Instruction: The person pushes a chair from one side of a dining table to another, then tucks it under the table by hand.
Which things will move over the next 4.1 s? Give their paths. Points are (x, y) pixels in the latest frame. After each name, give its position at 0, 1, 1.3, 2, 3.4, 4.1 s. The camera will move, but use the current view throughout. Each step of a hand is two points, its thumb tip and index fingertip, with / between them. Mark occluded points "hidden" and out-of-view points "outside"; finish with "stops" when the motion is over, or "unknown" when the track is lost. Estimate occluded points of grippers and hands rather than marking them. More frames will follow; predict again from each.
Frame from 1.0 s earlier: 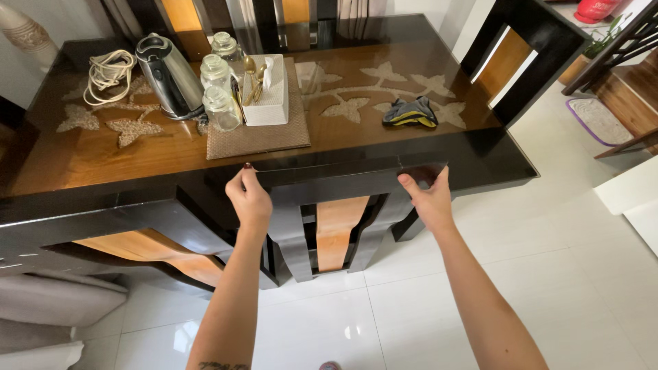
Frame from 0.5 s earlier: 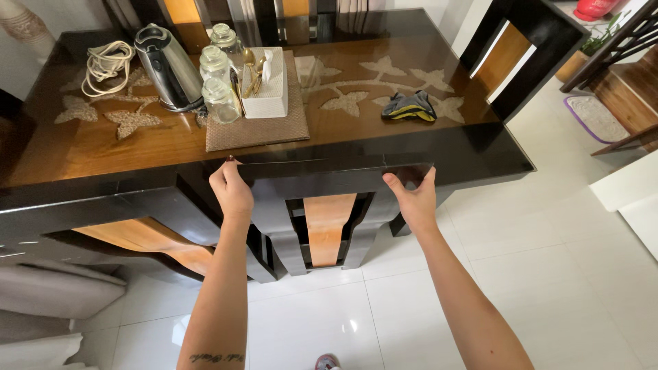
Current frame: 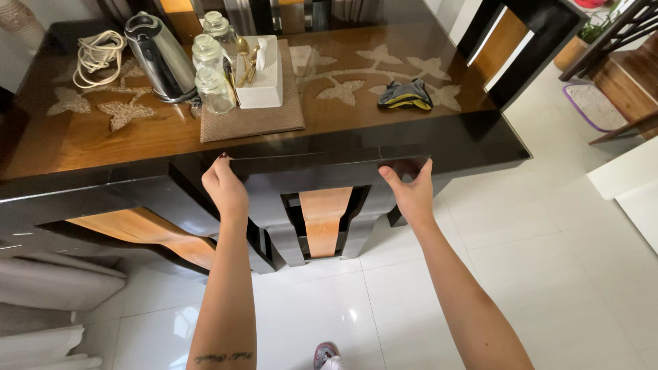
black dining chair with orange wood back panel: (324, 210) (319, 213) (307, 209) (306, 205) (396, 205) hidden
left hand: (222, 157)/(234, 177) (225, 159)/(230, 178) (221, 153)/(227, 170) (227, 151)/(240, 155) (555, 187)/(563, 154) outside
right hand: (381, 169)/(408, 152) (380, 170)/(409, 152) (374, 166)/(404, 151) (376, 160)/(412, 141) (573, 205)/(602, 171) outside

